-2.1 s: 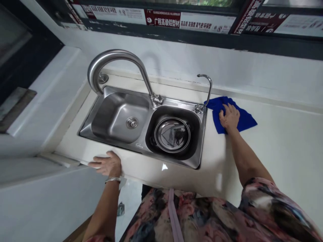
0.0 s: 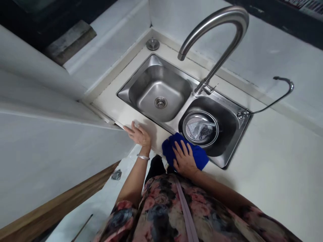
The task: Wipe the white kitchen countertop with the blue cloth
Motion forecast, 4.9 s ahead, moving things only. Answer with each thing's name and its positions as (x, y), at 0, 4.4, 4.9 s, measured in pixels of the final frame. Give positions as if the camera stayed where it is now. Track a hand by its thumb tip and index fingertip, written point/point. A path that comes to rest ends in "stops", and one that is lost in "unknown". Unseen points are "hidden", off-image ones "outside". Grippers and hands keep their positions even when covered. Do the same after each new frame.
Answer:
blue cloth: (185, 151) (209, 32) hidden
left hand: (138, 126)/(132, 123) (180, 42)/(190, 47) (180, 39)/(189, 48)
right hand: (173, 160)/(171, 147) (229, 12)/(219, 33) unknown

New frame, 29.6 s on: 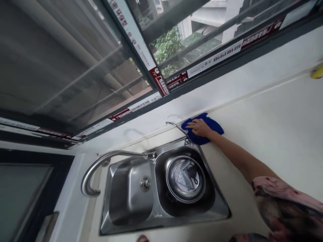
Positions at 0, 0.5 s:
blue cloth: (203, 129) (227, 139)
right hand: (192, 129)/(186, 127) (215, 138)/(208, 130)

